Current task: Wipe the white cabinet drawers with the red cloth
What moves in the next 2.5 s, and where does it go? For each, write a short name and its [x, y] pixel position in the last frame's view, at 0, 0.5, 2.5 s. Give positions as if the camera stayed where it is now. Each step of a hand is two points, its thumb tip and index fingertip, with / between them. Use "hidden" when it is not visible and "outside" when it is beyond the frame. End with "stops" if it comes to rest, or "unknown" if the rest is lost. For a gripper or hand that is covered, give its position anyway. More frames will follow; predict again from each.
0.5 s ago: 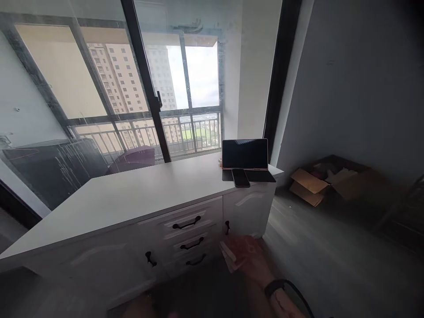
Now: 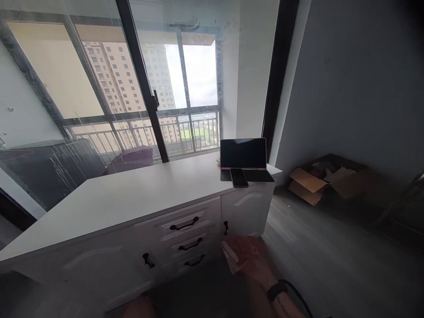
red cloth: hidden [235, 249] [253, 235]
white drawer with black handle: [184, 223] [184, 223] [187, 241]

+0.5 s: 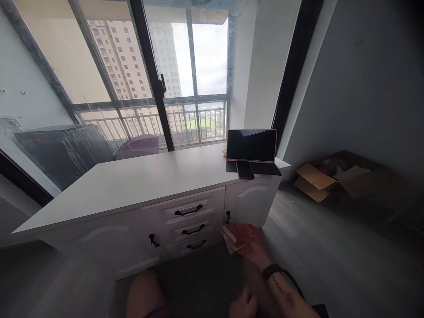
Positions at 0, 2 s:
red cloth: [237, 237] [255, 225]
white drawer with black handle: [188, 209] [191, 226]
left hand: [262, 300]/[267, 296] [190, 233]/[189, 234]
right hand: [239, 236]/[235, 226] [258, 223]/[255, 221]

